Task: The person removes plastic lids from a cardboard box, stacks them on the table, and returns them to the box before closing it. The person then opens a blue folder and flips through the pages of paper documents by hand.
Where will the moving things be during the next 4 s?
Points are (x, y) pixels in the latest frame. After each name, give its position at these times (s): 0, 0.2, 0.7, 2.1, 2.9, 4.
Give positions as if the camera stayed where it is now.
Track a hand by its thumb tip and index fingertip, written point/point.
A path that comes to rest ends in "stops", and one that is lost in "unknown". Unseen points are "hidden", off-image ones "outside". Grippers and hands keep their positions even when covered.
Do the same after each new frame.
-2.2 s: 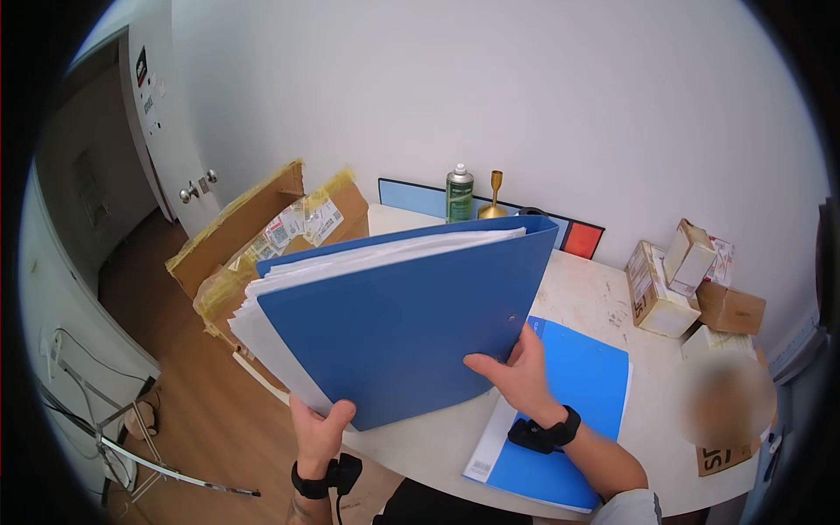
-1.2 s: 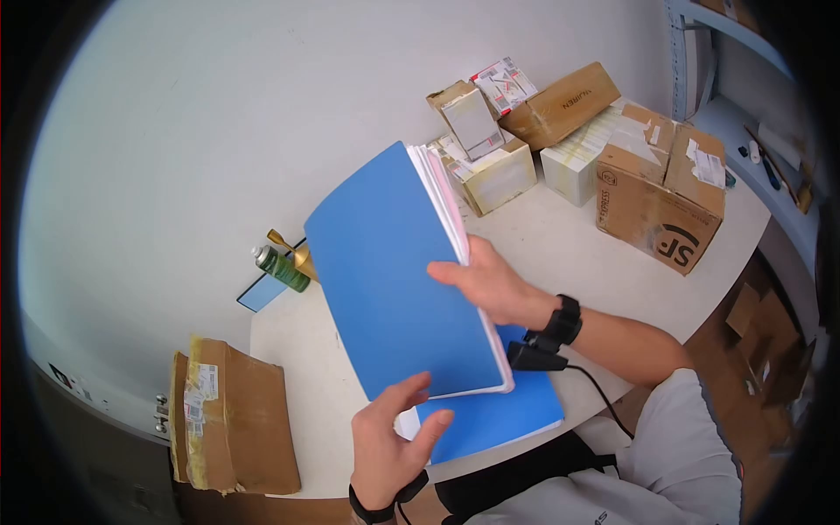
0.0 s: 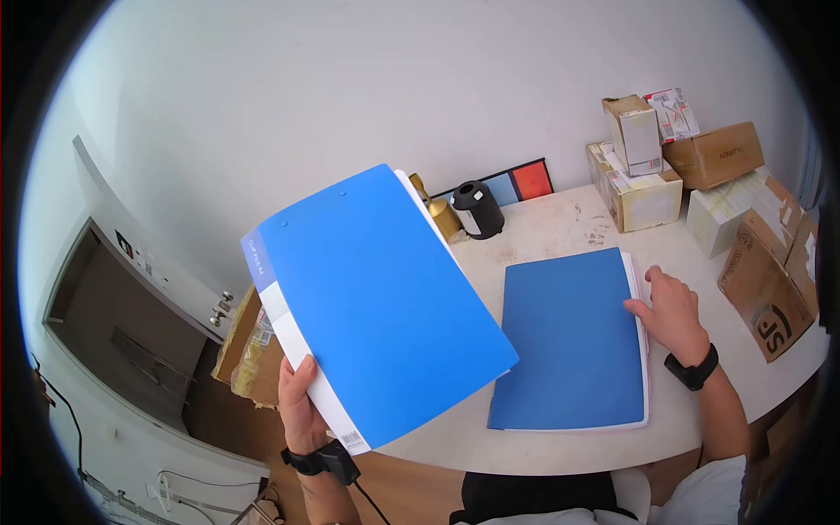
dark blue folder with papers: (571, 344) (642, 375) stops
bright blue folder with white spine: (378, 304) (487, 321) (571, 341) (523, 331) (443, 300) (443, 300)
printed paper documents: (417, 199) (548, 198) (624, 269) (524, 328) (548, 338) (542, 336)
left hand: (309, 358)/(315, 334) (375, 353)/(396, 335) (527, 446)/(509, 370) (431, 380)/(405, 357) (537, 438)/(547, 387) (431, 397)/(419, 376)
right hand: (629, 319)/(642, 303) (614, 279)/(580, 297) (622, 282)/(593, 296) (610, 307)/(601, 303) (622, 296)/(630, 312) (622, 275)/(621, 264)

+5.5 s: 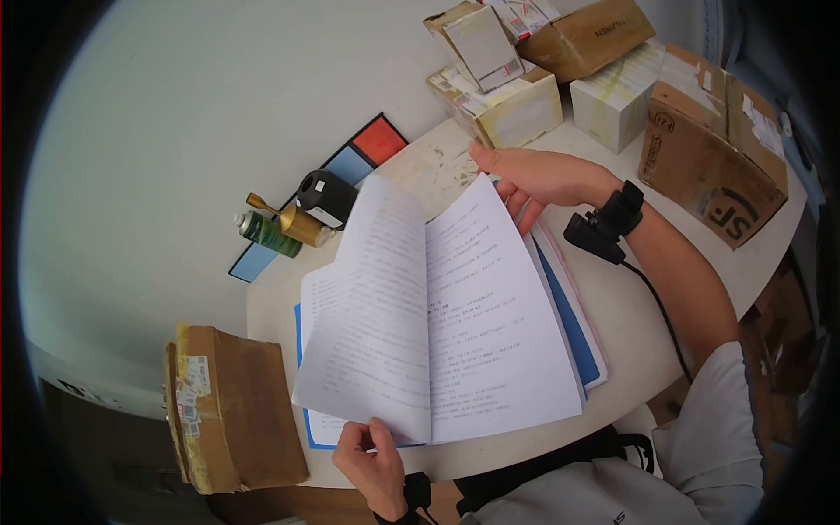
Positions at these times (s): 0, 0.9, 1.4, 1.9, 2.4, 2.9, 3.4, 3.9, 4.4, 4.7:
left hand: (383, 424)/(382, 435) (500, 434)/(465, 375) (466, 426)/(454, 391) (353, 421)/(331, 407) (376, 419)/(348, 400) (513, 450)/(512, 430) (532, 434)/(519, 398) (485, 441)/(460, 386) (382, 404)/(370, 395) (329, 426)/(280, 415)
right hand: (467, 157)/(483, 190) (454, 338)/(451, 300) (478, 206)/(485, 206) (501, 186)/(500, 190) (503, 199)/(499, 190) (477, 218)/(488, 201) (468, 394)/(448, 356) (486, 221)/(483, 204) (498, 188)/(494, 186) (504, 208)/(500, 201)

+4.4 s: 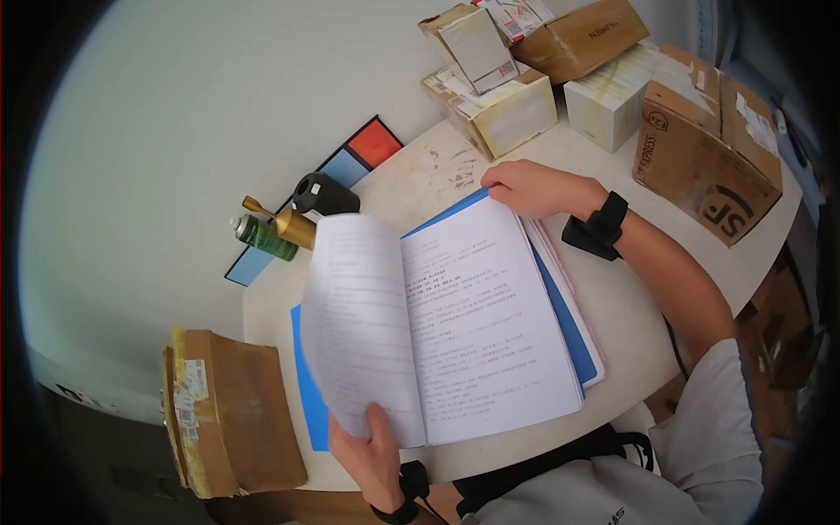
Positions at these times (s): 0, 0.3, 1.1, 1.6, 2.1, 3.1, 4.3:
left hand: (380, 406)/(368, 397) (327, 428)/(278, 418) (503, 433)/(467, 373) (468, 425)/(454, 387) (339, 427)/(311, 412) (490, 437)/(452, 378) (489, 482)/(484, 457)
right hand: (492, 189)/(489, 187) (499, 209)/(495, 202) (464, 303)/(452, 265) (478, 191)/(476, 189) (496, 200)/(492, 198) (473, 262)/(467, 227) (458, 278)/(473, 272)

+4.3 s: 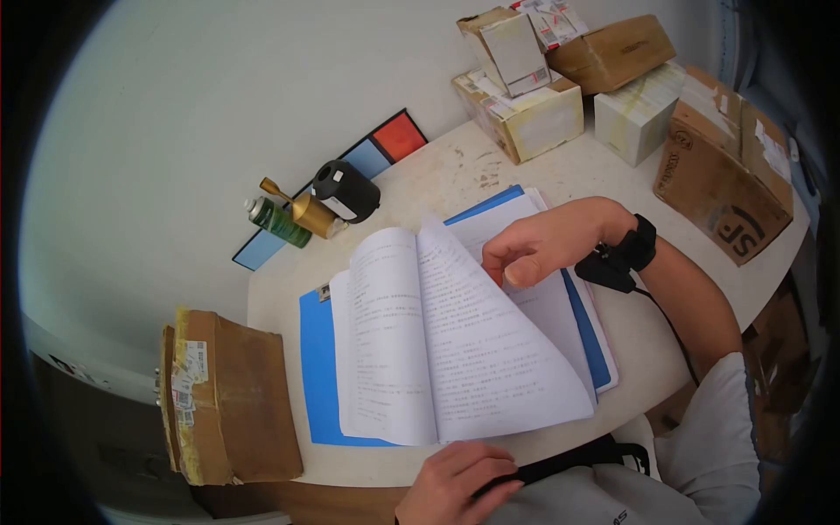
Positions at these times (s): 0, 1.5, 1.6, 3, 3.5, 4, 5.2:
left hand: (502, 482)/(499, 457) (514, 433)/(487, 385) (514, 432)/(490, 385) (394, 430)/(394, 453) (569, 481)/(579, 447) (501, 424)/(463, 374) (382, 433)/(345, 417)
right hand: (490, 274)/(499, 270) (493, 195)/(503, 206) (494, 193)/(504, 206) (501, 225)/(517, 204) (499, 395)/(458, 354) (489, 293)/(483, 253) (505, 229)/(507, 194)

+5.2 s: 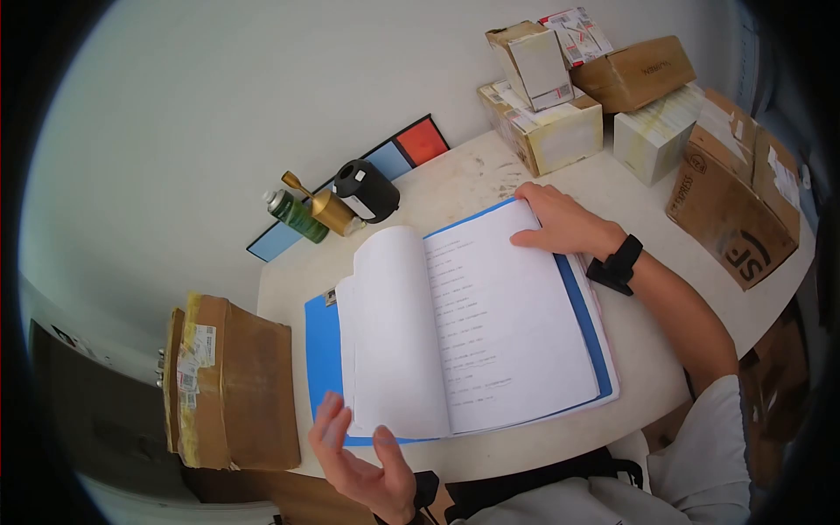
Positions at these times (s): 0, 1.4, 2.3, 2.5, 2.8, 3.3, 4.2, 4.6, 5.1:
printed paper documents: (449, 325) (447, 327) (451, 324) (451, 324) (451, 323) (434, 317) (445, 325) (431, 320) (445, 323)
left hand: (388, 428)/(354, 409) (498, 439)/(468, 378) (501, 431)/(470, 378) (501, 430)/(470, 378) (499, 437)/(471, 389) (547, 465)/(541, 416) (488, 437)/(459, 382) outside/(546, 493) (484, 440)/(457, 384)
right hand: (520, 240)/(525, 206) (510, 249)/(504, 223) (519, 203)/(514, 196) (519, 203)/(514, 196) (501, 221)/(514, 217) (451, 389)/(447, 367) (497, 255)/(502, 217) (469, 447)/(434, 398) (514, 252)/(518, 212)

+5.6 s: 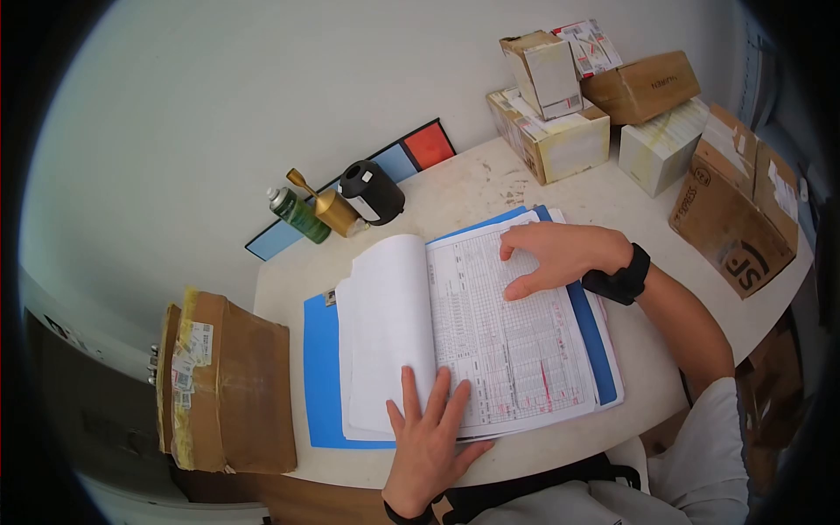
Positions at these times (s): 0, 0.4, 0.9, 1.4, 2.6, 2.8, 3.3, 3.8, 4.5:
printed paper documents: (449, 328) (452, 331) (454, 332) (423, 341) (421, 345) (446, 337) (455, 334) (450, 339) (445, 335)
left hand: (489, 442)/(464, 387) (498, 442)/(466, 388) (508, 442)/(478, 384) (487, 445)/(463, 397) (490, 454)/(486, 395) (495, 444)/(492, 385) (452, 401)/(446, 391) (360, 425)/(322, 398) (532, 520)/(544, 495)
right hand: (516, 294)/(509, 246) (516, 238)/(525, 209) (521, 239)/(522, 213) (521, 305)/(516, 269) (515, 428)/(444, 337) (519, 225)/(519, 196) (527, 215)/(523, 217) (527, 232)/(528, 234) (486, 348)/(435, 326)

